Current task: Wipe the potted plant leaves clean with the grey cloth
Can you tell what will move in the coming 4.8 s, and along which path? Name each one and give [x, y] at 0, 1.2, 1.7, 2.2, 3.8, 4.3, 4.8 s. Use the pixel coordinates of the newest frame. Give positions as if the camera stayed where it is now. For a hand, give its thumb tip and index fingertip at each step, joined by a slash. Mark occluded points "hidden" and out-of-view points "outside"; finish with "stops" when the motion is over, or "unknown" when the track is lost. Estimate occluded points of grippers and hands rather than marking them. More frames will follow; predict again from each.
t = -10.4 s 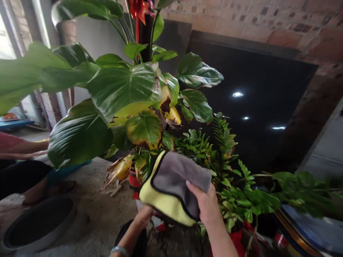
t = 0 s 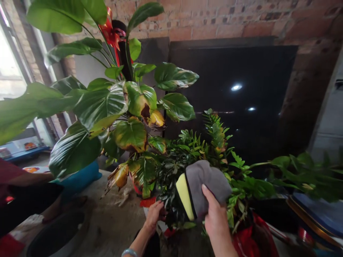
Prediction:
grey and yellow cloth: [202, 188] [167, 195] [187, 171] [197, 176] [212, 169] [170, 181] [181, 191]
right hand: [203, 186]/[204, 184] [174, 197]/[177, 194] [182, 188]/[186, 177] [200, 187]/[204, 175] [202, 176]/[209, 169] [176, 175]/[180, 162] [192, 186]/[193, 175]

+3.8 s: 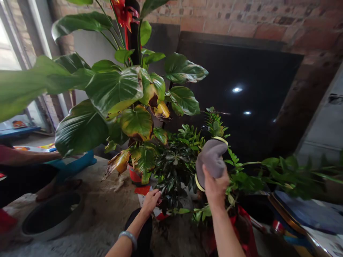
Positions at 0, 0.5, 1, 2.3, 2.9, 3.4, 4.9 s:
grey and yellow cloth: [211, 161] [174, 168] [180, 179] [177, 211] [180, 223] [182, 202] [155, 183]
right hand: [202, 167]/[208, 162] [180, 163]/[184, 152] [192, 175]/[192, 166] [177, 234]/[184, 209] [186, 255]/[188, 219] [187, 213]/[190, 201] [157, 191]/[163, 177]

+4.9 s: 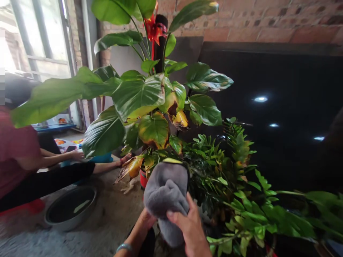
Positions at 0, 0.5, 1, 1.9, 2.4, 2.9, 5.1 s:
grey and yellow cloth: [167, 198] [162, 196] [173, 204] [189, 225] [187, 242] hidden [187, 187]
right hand: [169, 209]/[175, 191] [166, 215]/[175, 192] [178, 220]/[183, 199] [197, 230]/[198, 216] [200, 235]/[196, 230] unknown

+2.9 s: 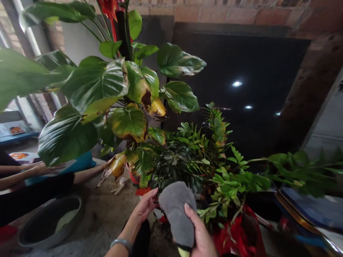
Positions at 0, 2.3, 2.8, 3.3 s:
grey and yellow cloth: hidden [170, 175] [179, 180] [184, 198]
left hand: [158, 191]/[159, 190] [160, 193]/[161, 196] stops

